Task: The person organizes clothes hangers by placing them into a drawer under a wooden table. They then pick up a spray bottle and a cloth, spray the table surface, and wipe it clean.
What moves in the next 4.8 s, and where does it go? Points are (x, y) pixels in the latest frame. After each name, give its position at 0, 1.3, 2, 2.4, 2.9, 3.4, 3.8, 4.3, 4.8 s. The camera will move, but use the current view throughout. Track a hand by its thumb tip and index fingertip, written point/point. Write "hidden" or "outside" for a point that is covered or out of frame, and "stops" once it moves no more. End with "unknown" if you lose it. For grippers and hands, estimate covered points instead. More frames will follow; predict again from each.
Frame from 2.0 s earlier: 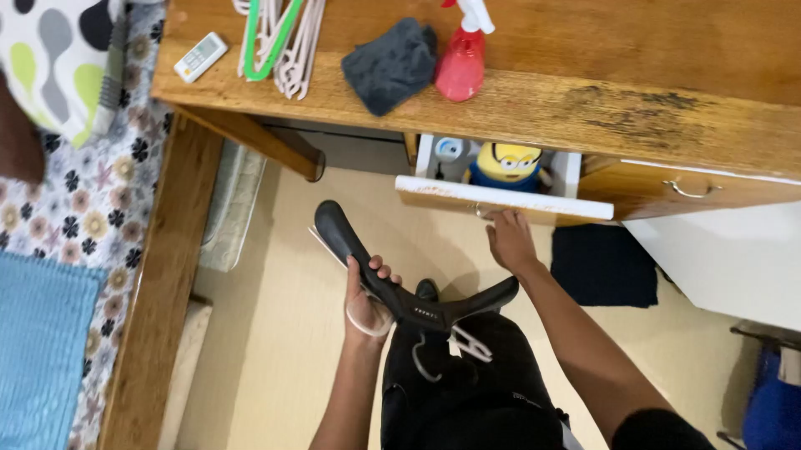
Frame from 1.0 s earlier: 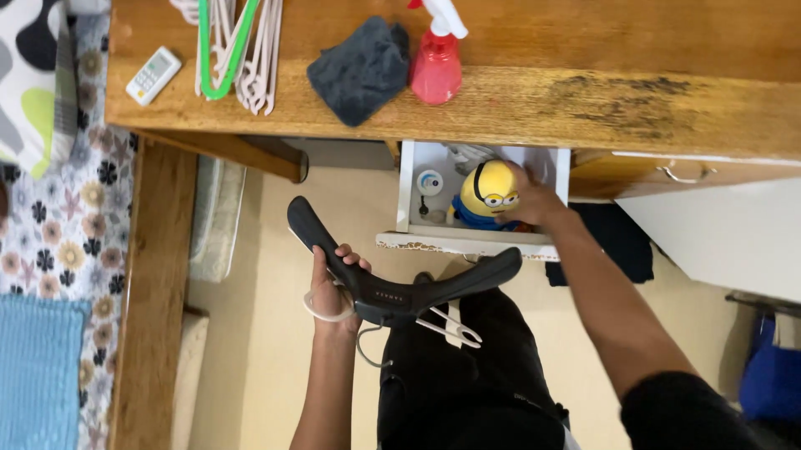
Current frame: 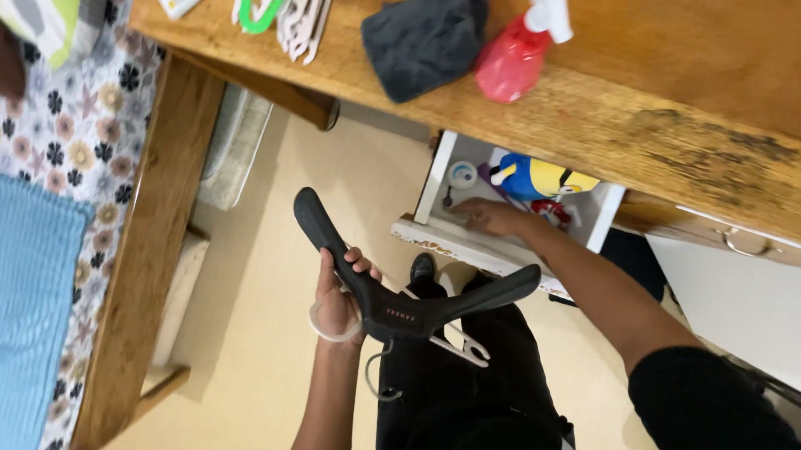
black suit hanger: (400, 318) (497, 261) (579, 290) (549, 230) (513, 202) (538, 224) (510, 211) (491, 207) (493, 205)
single pale pink hanger: (400, 315) (483, 270) (507, 215) (490, 202) (482, 199) (497, 209) hidden hidden hidden
left hand: (319, 251)/(347, 258) (410, 210)/(440, 217) (498, 186)/(505, 195) (480, 175)/(471, 188) (474, 179)/(466, 196) (484, 189)/(476, 191) (470, 208)/(461, 201) (463, 187)/(458, 191) (513, 185)/(486, 193)
right hand: (463, 225)/(449, 209) (595, 316)/(566, 244) (603, 313)/(606, 297) (567, 260)/(570, 227) (533, 231)/(531, 200) (564, 254)/(565, 218) (522, 247)/(531, 193) (492, 235)/(522, 196) (492, 226)/(512, 212)

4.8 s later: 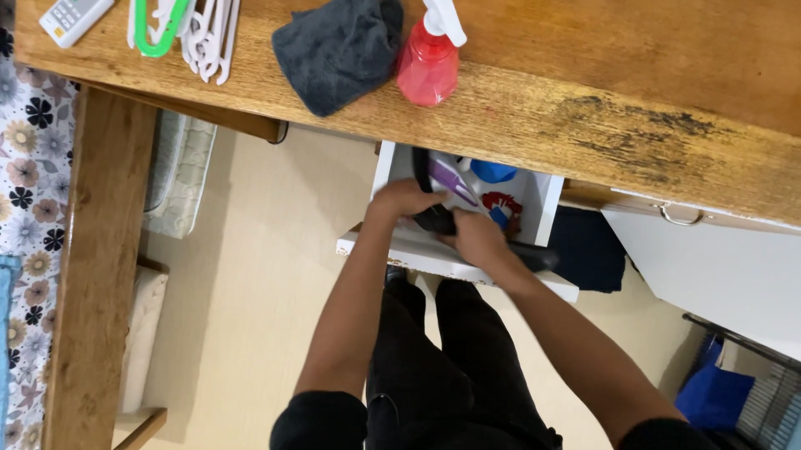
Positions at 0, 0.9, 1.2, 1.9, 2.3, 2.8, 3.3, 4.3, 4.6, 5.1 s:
black suit hanger: (436, 217) (426, 216) (437, 222) (657, 100) (524, 5) outside stops
green hanger paired with a pink one: (159, 25) (159, 25) (159, 25) (159, 25) outside outside (261, 114) (469, 208) (451, 207) (462, 211)
left hand: (449, 199)/(427, 206) (428, 233)/(414, 183) (423, 244)/(425, 201) (285, 202)/(272, 176) (160, 33)/(119, 17) (130, 32)/(114, 35) (335, 256)/(344, 241) (410, 203)/(411, 210) (405, 199)/(394, 176) (423, 221)/(419, 220)
right hand: (435, 241)/(455, 223) (443, 248)/(471, 231) (482, 255)/(498, 236) (634, 127)/(656, 126) (564, 73)/(583, 39) (323, 175)/(329, 155) (318, 173)/(322, 137) (490, 203)/(493, 209) (476, 202)/(489, 196) (502, 238)/(509, 232)

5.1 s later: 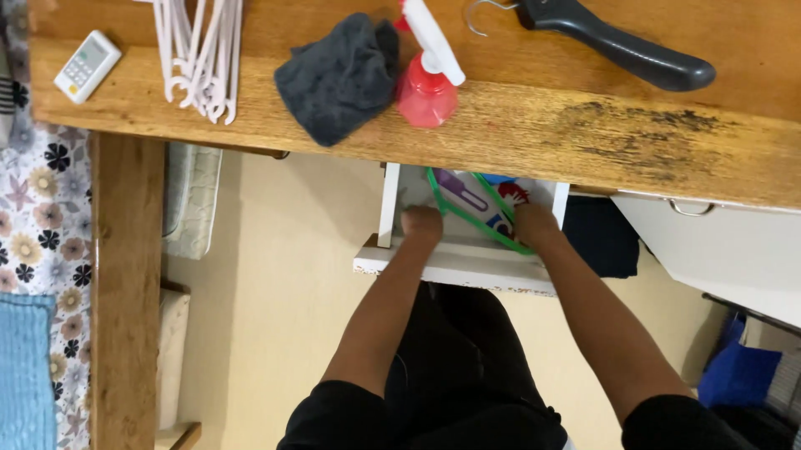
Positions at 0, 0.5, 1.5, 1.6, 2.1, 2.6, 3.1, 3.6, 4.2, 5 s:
green hanger paired with a pink one: (473, 210) (473, 203) (449, 206) stops
bunch of pale pink hangers: (200, 56) (200, 56) (200, 56) (200, 56) outside outside (245, 191) (499, 290) (466, 190) (463, 192)
left hand: (435, 224)/(430, 223) (440, 224)/(433, 222) (354, 234)/(360, 218) (271, 205)/(276, 195) (155, 67)/(150, 68) (140, 93)/(166, 105) (20, 220)/(128, 173) (450, 325)/(451, 309) (454, 204)/(441, 178) (426, 215)/(423, 214)
right hand: (516, 234)/(523, 227) (514, 227)/(520, 225) (503, 257)/(498, 242) (469, 253)/(464, 241) (197, 70)/(213, 67) (158, 37)/(170, 31) (324, 215)/(334, 198) (546, 297)/(542, 288) (499, 179)/(501, 178) (503, 232)/(505, 224)

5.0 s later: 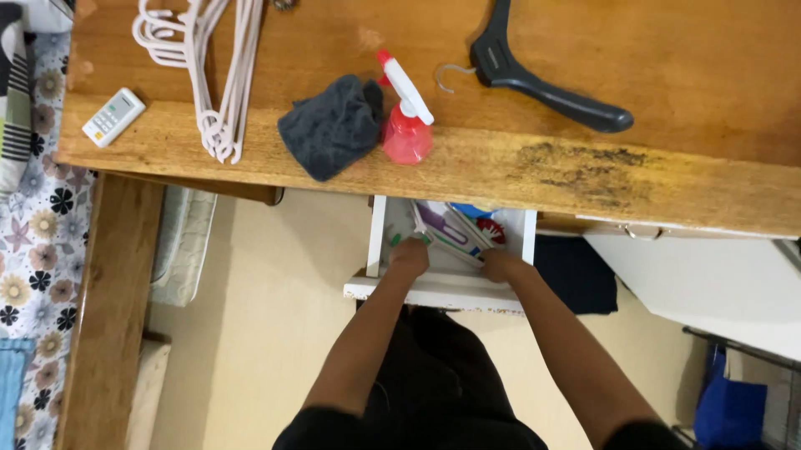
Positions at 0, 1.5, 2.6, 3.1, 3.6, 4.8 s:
bunch of pale pink hangers: (451, 235) (473, 262) (473, 262) hidden hidden hidden
bunch of pale pink hangers: (220, 72) (295, 148) (549, 336) (457, 258) (451, 254) (462, 254)
left hand: (418, 255)/(415, 255) (191, 217)/(220, 195) (488, 371)/(495, 351) (415, 249)/(402, 227) (413, 262)/(407, 253) (425, 267)/(418, 265)
right hand: (488, 271)/(490, 263) (344, 217)/(350, 205) (609, 354)/(593, 335) (497, 252)/(494, 232) (489, 251)/(485, 235) (489, 242)/(490, 247)

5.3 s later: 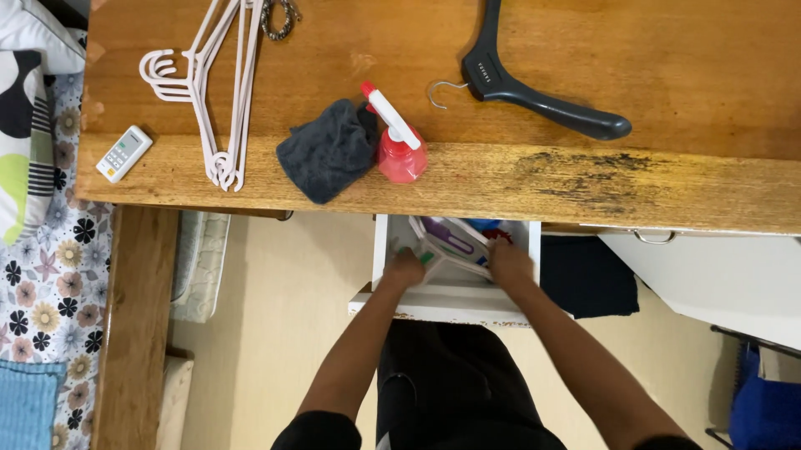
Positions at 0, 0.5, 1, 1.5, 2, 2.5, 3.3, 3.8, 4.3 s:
bunch of pale pink hangers: (453, 247) (458, 250) (434, 270) (434, 270) (434, 270) (434, 270) hidden hidden hidden
bunch of pale pink hangers: (222, 87) (222, 87) (203, 86) (240, 109) (209, 138) (378, 299) (450, 247) (453, 248) (456, 260)
left hand: (422, 267)/(410, 250) (420, 274)/(415, 247) (196, 164)/(166, 156) (212, 164)/(201, 171) (194, 218)/(203, 223) (262, 308)/(322, 291) (427, 234)/(417, 237) (438, 239)/(410, 232) (431, 250)/(419, 244)
right hand: (493, 259)/(492, 252) (496, 258)/(501, 236) (418, 280)/(422, 272) (252, 264)/(267, 258) (242, 241)/(250, 224) (420, 341)/(415, 315) (492, 260)/(483, 244) (483, 253)/(482, 230) (478, 261)/(482, 235)

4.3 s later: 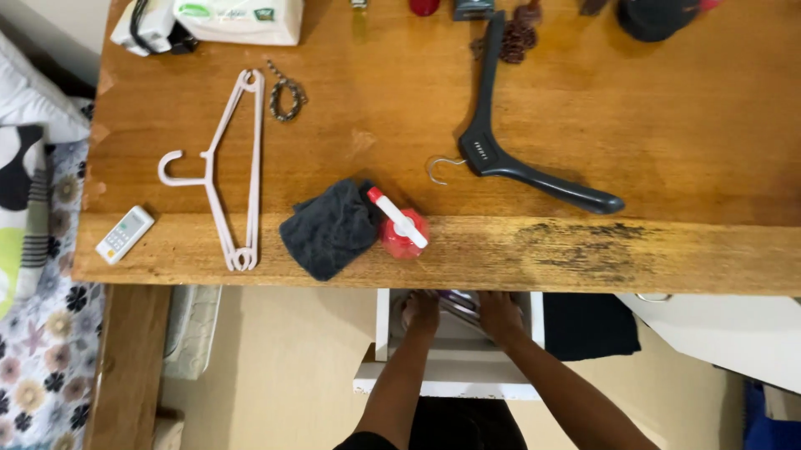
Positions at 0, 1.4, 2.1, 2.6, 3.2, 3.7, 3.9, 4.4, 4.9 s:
white wooden drawer: (459, 350) (459, 350) (459, 350) (459, 350) (459, 350) (455, 337) (452, 334) (457, 285) (458, 285)
pair of pale pink hangers: (233, 171) (248, 200) (462, 385) (459, 296) (451, 298) (455, 316) (455, 316) hidden hidden
left hand: (433, 297)/(420, 290) (244, 276)/(239, 274) (409, 352)/(418, 353) (438, 298)/(421, 271) (426, 301)/(428, 278) (405, 400)/(358, 375) (397, 378)/(325, 384) (405, 292)/(373, 262) (418, 323)/(421, 301)
right hand: (482, 309)/(485, 282) (277, 268)/(278, 267) (522, 403)/(516, 398) (488, 298)/(491, 292) (484, 304)/(495, 286) (530, 391)/(524, 391) (523, 378)/(513, 371) (521, 291)/(526, 272) (534, 230)/(534, 217)

